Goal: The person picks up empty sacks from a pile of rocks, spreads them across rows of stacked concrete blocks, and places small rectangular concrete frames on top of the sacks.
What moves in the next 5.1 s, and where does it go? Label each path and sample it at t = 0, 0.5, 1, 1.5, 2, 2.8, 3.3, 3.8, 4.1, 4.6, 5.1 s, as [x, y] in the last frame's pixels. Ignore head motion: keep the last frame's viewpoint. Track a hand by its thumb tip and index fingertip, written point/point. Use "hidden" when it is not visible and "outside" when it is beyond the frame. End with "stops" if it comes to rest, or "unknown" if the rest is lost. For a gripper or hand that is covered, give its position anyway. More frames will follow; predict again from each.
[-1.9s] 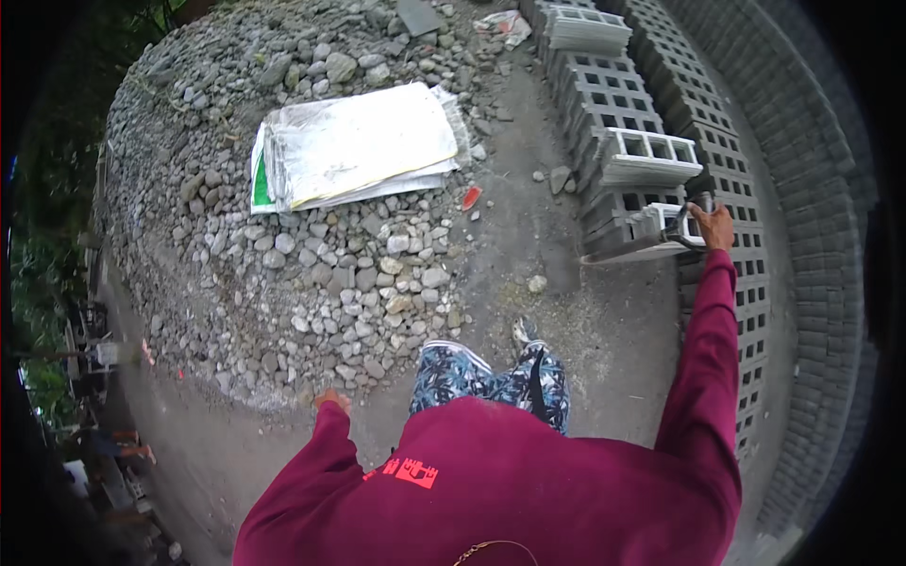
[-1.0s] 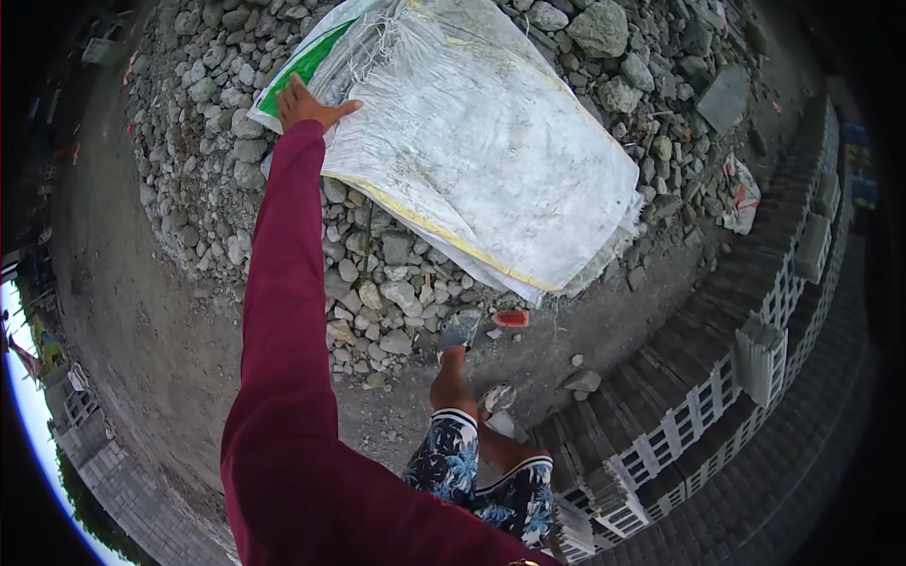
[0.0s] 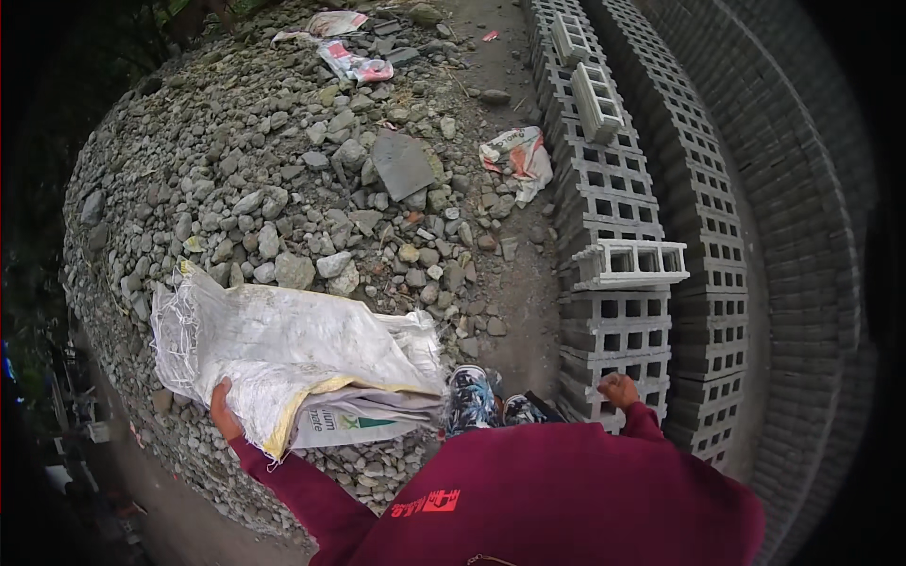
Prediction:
white woven sack with yellow edges: [297, 354] [169, 171] outside outside outside outside outside outside outside outside outside
left hand: [224, 380]/[231, 374] [118, 124]/[127, 121] outside outside outside outside outside outside outside outside outside
right hand: [605, 388]/[607, 387] [620, 160]/[618, 164] [620, 154]/[618, 159] outside [544, 8]/[545, 10] outside outside outside outside outside outside

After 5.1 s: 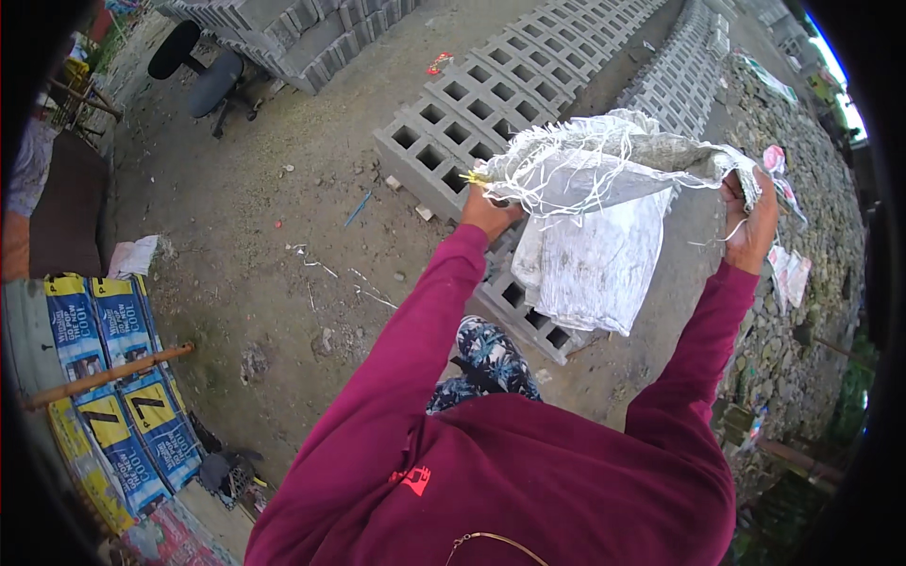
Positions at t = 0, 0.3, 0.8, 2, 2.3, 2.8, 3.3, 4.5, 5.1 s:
white woven sack with yellow edges: [602, 170] [611, 96] [507, 143] [497, 148] [501, 144] [495, 126] [495, 136] [508, 132] [517, 128]
Red Dragon flour sack: [597, 266] [597, 266] [597, 266] [597, 266] [597, 266] [597, 266] [597, 266] [597, 266] [639, 203]
left hand: [531, 206]/[496, 185] [446, 29]/[456, 49] [473, 4]/[470, 13] [504, 70]/[495, 67] [520, 68]/[517, 66] [498, 42]/[495, 40] [459, 73]/[455, 74] [409, 97]/[402, 99] [361, 92]/[358, 95]
right hand: [763, 177]/[751, 167] [822, 118]/[794, 90] [636, 61]/[632, 63] [490, 257]/[477, 260] [480, 241]/[482, 244] [487, 213]/[483, 218] [501, 237]/[496, 241] [515, 264]/[511, 270] [634, 265]/[632, 270]

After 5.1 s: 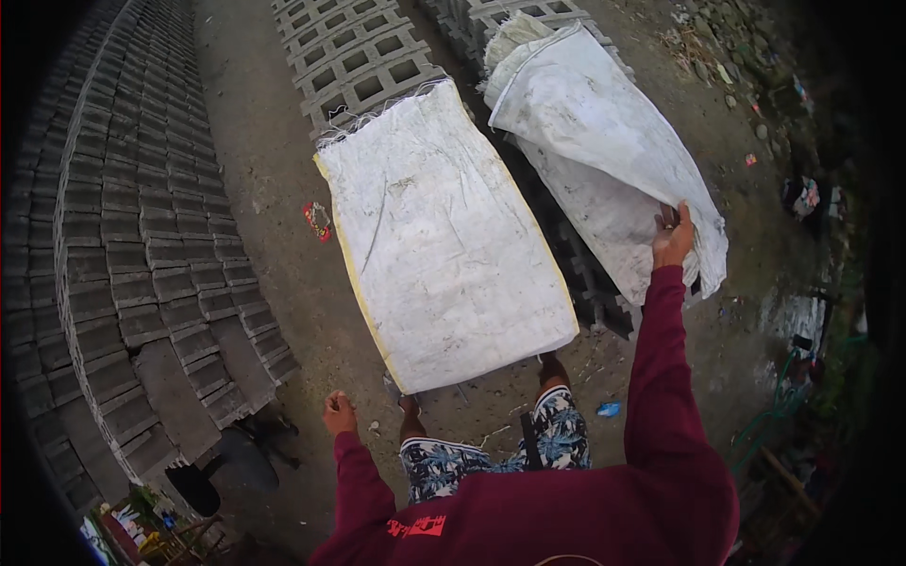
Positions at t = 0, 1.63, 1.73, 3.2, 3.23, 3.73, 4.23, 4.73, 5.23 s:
Red Dragon flour sack: [602, 127] [337, 54] [339, 54] [371, 99] stops
white sack with faint blue print: hidden [557, 91] [557, 91] [557, 91] [557, 91] [557, 91] [557, 91] [567, 86] outside
left hand: [340, 394]/[340, 394] [331, 161]/[328, 182] [306, 166]/[302, 184] [286, 57]/[284, 60] [286, 57]/[284, 60] [265, 64]/[264, 73] [221, 133]/[219, 141] [259, 106]/[258, 115] outside/[461, 3]
right hand: [680, 205]/[678, 204] [299, 78]/[311, 70] [338, 115]/[353, 107] [394, 183]/[382, 199] [393, 183]/[381, 200] [431, 162]/[426, 176] [570, 159]/[570, 168] [576, 164]/[574, 170] outside

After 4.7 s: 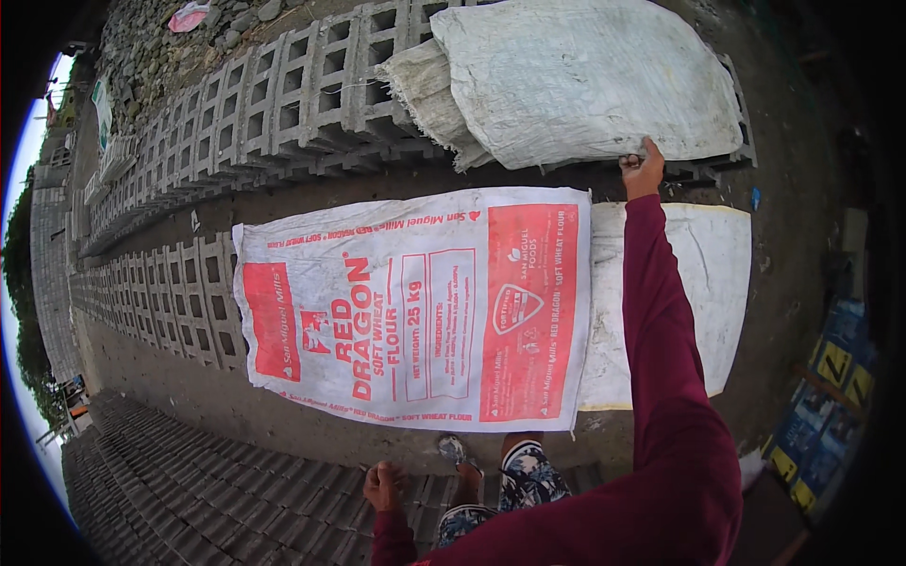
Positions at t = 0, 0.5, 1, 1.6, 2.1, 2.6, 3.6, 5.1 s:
white sack with faint blue print: [587, 82] outside [147, 376] [200, 355] [156, 344] [198, 320] [219, 311] [211, 303]
dirty off-white sack with frayed end: [428, 96] [428, 96] [428, 96] [428, 96] [428, 96] [428, 96] [428, 96] [250, 100]
left hand: [382, 462]/[390, 462] [355, 173]/[499, 140] [126, 361]/[134, 338] [141, 371]/[142, 360] [117, 374]/[119, 364] [157, 348]/[160, 345] [165, 336]/[163, 340] [223, 416]/[226, 411]

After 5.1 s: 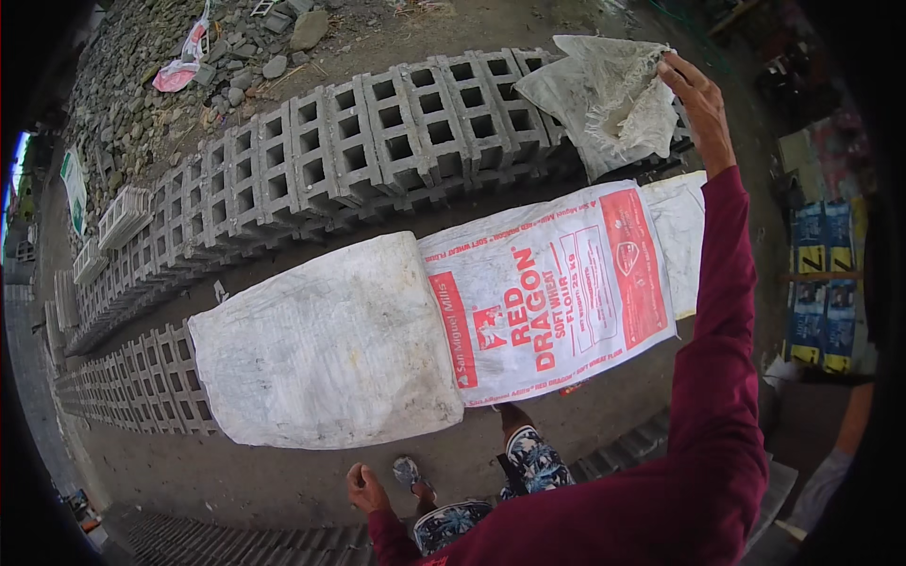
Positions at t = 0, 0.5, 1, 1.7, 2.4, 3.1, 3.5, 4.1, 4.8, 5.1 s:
dirty off-white sack with frayed end: [606, 99] [317, 273] [101, 493] [178, 395] [162, 401] [178, 387] stops
left hand: [364, 473]/[361, 469] [442, 549]/[356, 445] [288, 501]/[293, 487] [189, 445]/[195, 440] [118, 420]/[115, 411] [156, 428]/[158, 429] [156, 428]/[158, 429] [159, 428]/[162, 431] [178, 456]/[180, 458] [233, 480]/[235, 479]

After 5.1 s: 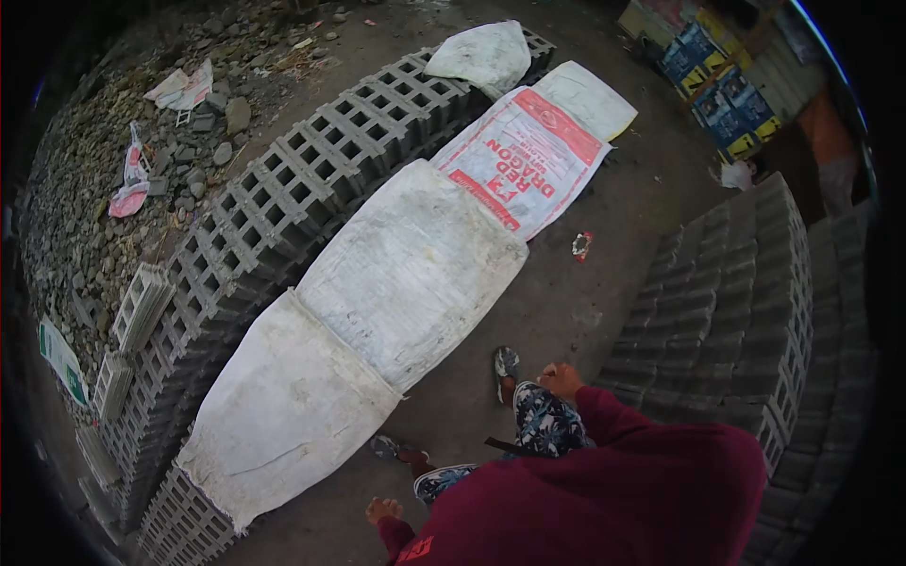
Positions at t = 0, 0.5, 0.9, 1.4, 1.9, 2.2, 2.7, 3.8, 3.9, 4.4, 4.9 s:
stained white woven sack: [481, 55] [481, 55] [481, 55] [481, 55] [477, 66] [497, 40] outside [411, 247] [339, 288] [145, 469] [226, 509]
left hand: [372, 497]/[373, 499] [468, 277]/[462, 278] [500, 166]/[499, 169] [493, 88]/[489, 93] [472, 84]/[460, 96] [492, 34]/[487, 34] outside [435, 467]/[420, 444] [344, 496]/[328, 475] unknown
right hand: [539, 379]/[544, 378] [647, 310]/[646, 317] [670, 285]/[670, 293] [684, 218]/[682, 223] [678, 209]/[677, 214] [677, 207]/[677, 212] [659, 6]/outside unknown

